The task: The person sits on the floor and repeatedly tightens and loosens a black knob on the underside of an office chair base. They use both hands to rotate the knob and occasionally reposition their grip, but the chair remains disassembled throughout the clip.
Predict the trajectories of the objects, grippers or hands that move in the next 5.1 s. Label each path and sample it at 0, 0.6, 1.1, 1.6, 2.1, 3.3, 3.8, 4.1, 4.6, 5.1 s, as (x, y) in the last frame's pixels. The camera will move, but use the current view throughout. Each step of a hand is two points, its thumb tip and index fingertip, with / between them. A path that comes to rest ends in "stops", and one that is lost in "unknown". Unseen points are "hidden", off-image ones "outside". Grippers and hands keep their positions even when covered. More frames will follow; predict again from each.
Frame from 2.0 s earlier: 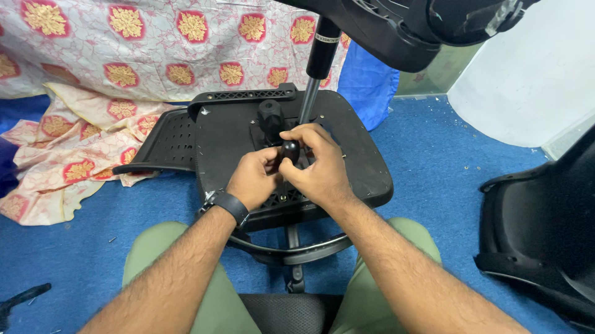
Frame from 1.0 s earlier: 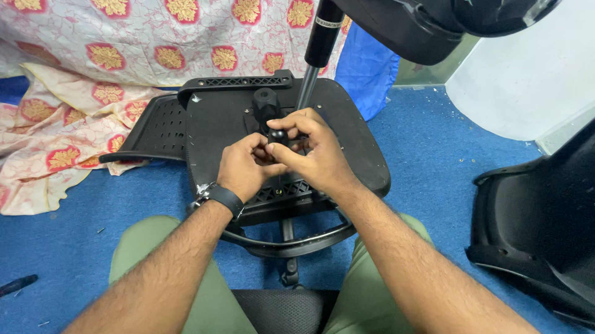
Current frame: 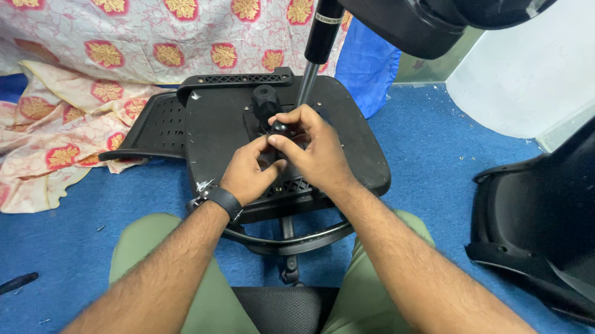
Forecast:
black-handled screwdriver: (278, 139) (283, 140) (276, 141) (276, 144) (255, 146) (257, 174) (257, 169) stops
left hand: (284, 167)/(283, 145) (288, 162)/(276, 152) (284, 160)/(281, 147) (287, 169)/(279, 149) (257, 169)/(260, 152) (251, 198)/(258, 178) (258, 195)/(265, 175) (257, 187)/(263, 166) stops
right hand: (270, 139)/(279, 122) (266, 146)/(280, 118) (278, 144)/(265, 114) (259, 148)/(277, 125) (249, 148)/(249, 118) (257, 163)/(257, 133) (257, 172)/(251, 139) stops

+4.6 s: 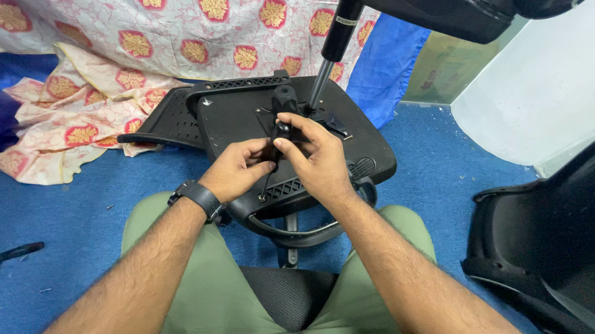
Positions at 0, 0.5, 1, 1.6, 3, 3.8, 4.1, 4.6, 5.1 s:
black-handled screwdriver: (277, 147) (277, 145) (278, 144) (278, 145) (282, 150) (270, 148) (262, 148) stops
left hand: (273, 166)/(282, 145) (272, 167)/(282, 146) (272, 173)/(273, 158) (274, 172)/(270, 158) (272, 156)/(279, 140) (271, 168)/(275, 161) (268, 165)/(250, 152) (270, 166)/(273, 149) (275, 158)/(263, 146)
right hand: (278, 142)/(281, 115) (279, 144)/(280, 118) (266, 147)/(282, 115) (265, 143)/(282, 128) (266, 149)/(287, 133) (269, 152)/(268, 131) (251, 156)/(251, 131) (265, 146)/(262, 123) (243, 150)/(266, 126)

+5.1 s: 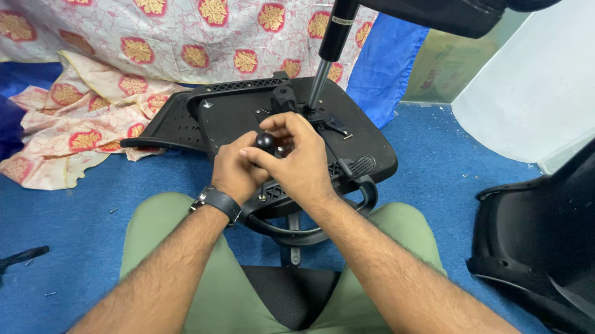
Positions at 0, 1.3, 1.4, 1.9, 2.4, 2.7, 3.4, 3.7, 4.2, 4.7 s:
left hand: (275, 160)/(262, 148) (273, 164)/(269, 142) (270, 164)/(261, 145) (274, 169)/(269, 152) (273, 166)/(278, 141) (270, 169)/(266, 142) (275, 166)/(261, 149) (276, 166)/(278, 142) (272, 168)/(264, 143) (268, 168)/(260, 144)
right hand: (241, 153)/(264, 128) (261, 146)/(272, 130) (250, 154)/(266, 131) (254, 149)/(266, 133) (264, 145)/(265, 124) (247, 155)/(255, 139) (252, 151)/(265, 134) (265, 143)/(267, 126) (252, 148)/(266, 131) (243, 160)/(255, 140)

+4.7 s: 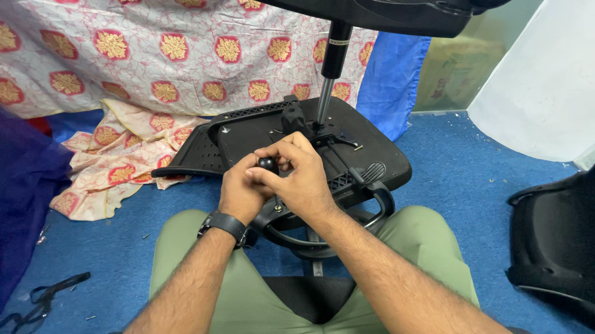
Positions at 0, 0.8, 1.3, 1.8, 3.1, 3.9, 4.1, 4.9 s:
left hand: (277, 183)/(269, 162) (282, 184)/(271, 166) (274, 184)/(262, 173) (279, 182)/(277, 166) (281, 184)/(279, 165) (279, 184)/(280, 161) (277, 182)/(272, 168) (277, 179)/(267, 166)
right hand: (251, 175)/(261, 157) (258, 166)/(270, 152) (252, 174)/(260, 158) (267, 158)/(268, 142) (263, 160)/(267, 143) (266, 160)/(267, 144) (266, 164)/(262, 147) (258, 169)/(261, 147)

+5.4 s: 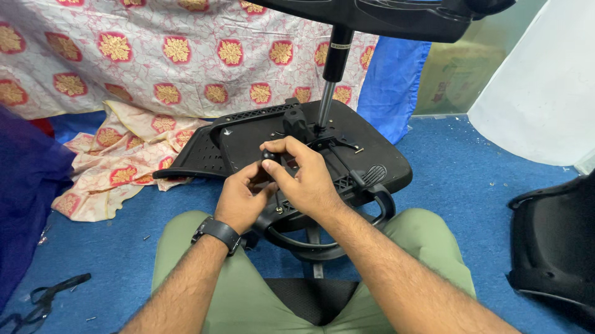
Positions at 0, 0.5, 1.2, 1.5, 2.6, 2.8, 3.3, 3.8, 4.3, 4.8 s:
left hand: (280, 184)/(278, 161) (280, 188)/(269, 174) (277, 183)/(274, 164) (282, 183)/(266, 175) (278, 182)/(276, 167) (273, 185)/(266, 172) (276, 182)/(278, 159) (280, 189)/(278, 170) (284, 189)/(273, 169) (286, 191)/(272, 176)
right hand: (264, 163)/(266, 148) (257, 173)/(265, 154) (269, 161)/(265, 145) (255, 170)/(260, 155) (264, 167)/(263, 147) (255, 179)/(257, 155) (271, 161)/(272, 145) (264, 166)/(265, 151) stops

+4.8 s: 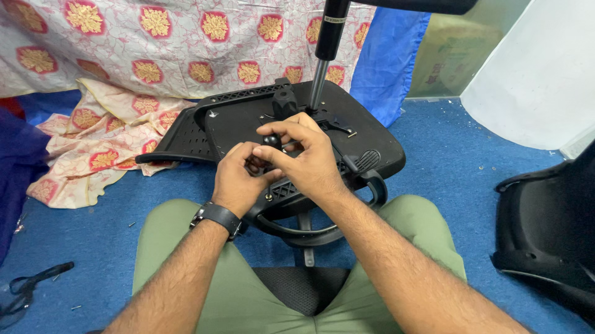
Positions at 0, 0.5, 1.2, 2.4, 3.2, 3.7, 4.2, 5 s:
left hand: (280, 174)/(265, 158) (277, 168)/(262, 159) (277, 173)/(260, 159) (270, 197)/(266, 192) (271, 198)/(264, 194) (271, 198)/(263, 193) (269, 195)/(261, 184) (271, 195)/(267, 189)
right hand: (259, 151)/(262, 131) (252, 158)/(253, 133) (250, 156)/(252, 135) (253, 152)/(266, 133) (266, 144)/(264, 127) (263, 144)/(260, 128) (260, 145)/(256, 126) (247, 162)/(265, 144)

